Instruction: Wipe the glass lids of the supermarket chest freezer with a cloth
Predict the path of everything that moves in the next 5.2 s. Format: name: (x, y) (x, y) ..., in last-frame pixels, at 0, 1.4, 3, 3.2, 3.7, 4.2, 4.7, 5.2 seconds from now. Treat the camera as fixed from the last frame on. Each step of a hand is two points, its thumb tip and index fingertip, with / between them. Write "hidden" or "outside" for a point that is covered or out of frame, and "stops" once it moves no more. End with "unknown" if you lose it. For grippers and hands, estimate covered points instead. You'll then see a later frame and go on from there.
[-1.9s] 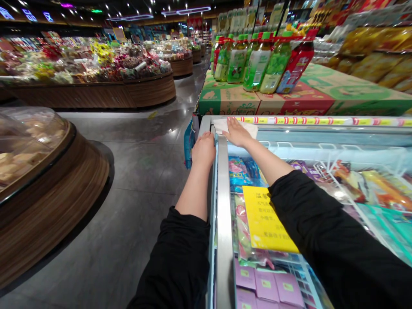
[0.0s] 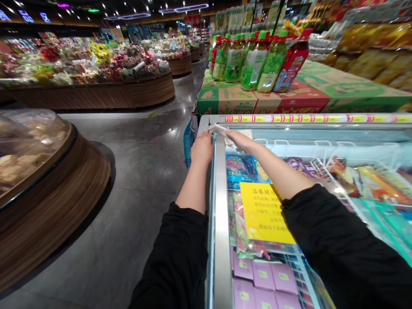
white cloth: (233, 136) (257, 137) (226, 144) (226, 147) (226, 144) (227, 145) (230, 173) (234, 194)
left hand: (208, 140)/(215, 135) (207, 141)/(215, 138) (203, 151)/(207, 138) (196, 175)/(199, 159) (199, 194)/(205, 173) (202, 190)/(204, 171) (201, 192)/(206, 175) (200, 191)/(205, 177)
right hand: (222, 133)/(215, 128) (239, 138)/(236, 130) (215, 140)/(210, 135) (211, 147)/(206, 142) (209, 143)/(211, 137) (208, 142)/(208, 137) (206, 174)/(203, 162) (212, 194)/(205, 177)

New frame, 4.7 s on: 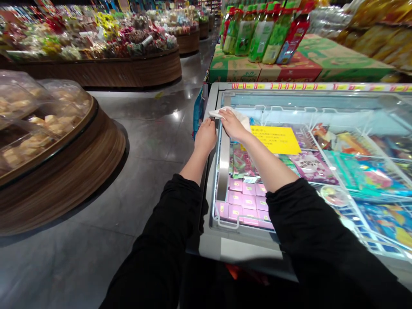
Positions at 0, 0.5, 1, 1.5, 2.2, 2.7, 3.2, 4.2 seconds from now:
white cloth: (232, 119) (234, 129) (233, 130) (230, 141) (236, 163) (238, 178) (242, 194) (210, 223)
left hand: (211, 129)/(215, 120) (210, 129)/(214, 122) (210, 129)/(216, 125) (197, 134)/(204, 123) (203, 174)/(216, 155) (203, 178)/(220, 160) (203, 190)/(215, 170) (236, 255)/(231, 217)
right hand: (215, 117)/(213, 114) (219, 127)/(214, 120) (222, 132)/(215, 124) (218, 146)/(209, 137) (220, 170)/(209, 155) (217, 193)/(204, 176) (216, 216)/(203, 199) (230, 233)/(216, 214)

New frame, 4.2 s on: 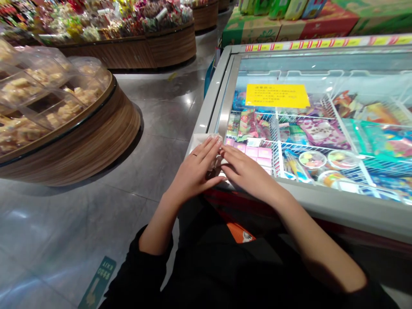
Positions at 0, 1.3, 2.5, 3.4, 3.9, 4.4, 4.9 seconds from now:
white cloth: (207, 149) (202, 140) (208, 124) (213, 99) (214, 92) (214, 97) (218, 90)
left hand: (227, 177)/(225, 142) (202, 153)/(213, 142) (206, 138)/(218, 125) (216, 112)/(224, 106) (219, 103)/(227, 95) (217, 110)/(225, 105) (219, 102)/(228, 99)
right hand: (225, 164)/(214, 152) (215, 121)/(207, 101) (222, 120)/(220, 97) (224, 108)/(222, 92) (229, 93)/(220, 85) (231, 88)/(224, 76) (232, 86)/(226, 75)

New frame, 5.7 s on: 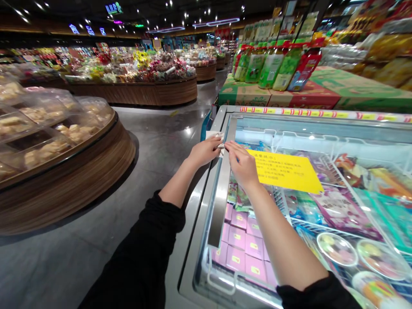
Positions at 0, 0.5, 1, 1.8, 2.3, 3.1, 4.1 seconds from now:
white cloth: (215, 140) (214, 144) (214, 142) (216, 132) (218, 130) (220, 127) (223, 125)
left hand: (217, 151)/(225, 146) (217, 155)/(225, 151) (218, 153)/(225, 150) (220, 142)/(225, 139) (220, 139)/(225, 139) (223, 136)/(227, 134) (224, 134)/(229, 132)
right hand: (230, 151)/(219, 146) (231, 151)/(225, 140) (228, 143)/(222, 133) (231, 140)/(225, 128) (231, 139)/(226, 128) (232, 140)/(225, 128) (229, 137)/(224, 126)

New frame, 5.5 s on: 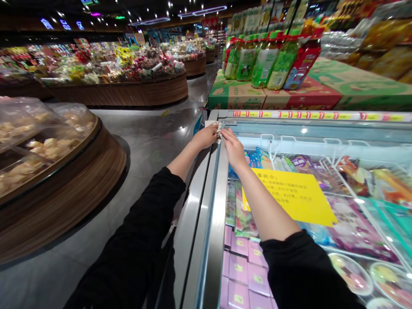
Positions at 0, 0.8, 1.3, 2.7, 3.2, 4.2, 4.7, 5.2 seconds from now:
white cloth: (214, 129) (201, 189) (183, 270) outside outside outside outside outside
left hand: (216, 134)/(221, 132) (202, 203)/(213, 190) (184, 303)/(200, 274) outside outside outside outside outside
right hand: (225, 140)/(217, 131) (221, 190)/(217, 170) (217, 265)/(208, 226) outside outside outside outside outside

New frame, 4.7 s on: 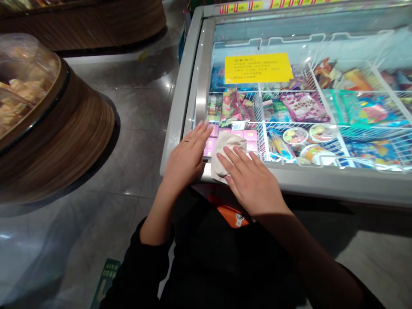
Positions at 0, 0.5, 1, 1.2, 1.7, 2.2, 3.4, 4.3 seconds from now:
white cloth: (228, 154) (229, 150) (234, 154) (253, 150) (261, 154) (276, 153) (251, 146) (262, 145)
left hand: (200, 147)/(218, 126) (215, 147)/(220, 130) (210, 148)/(218, 133) (211, 148)/(221, 134) (213, 149)/(221, 134) (216, 151)/(228, 136) (228, 150)/(241, 131) (234, 152)/(249, 138)
right hand: (228, 172)/(218, 153) (224, 173)/(217, 152) (229, 180)/(218, 159) (238, 174)/(231, 150) (246, 176)/(240, 155) (256, 174)/(253, 149) (245, 169)/(235, 153) (252, 170)/(245, 152)

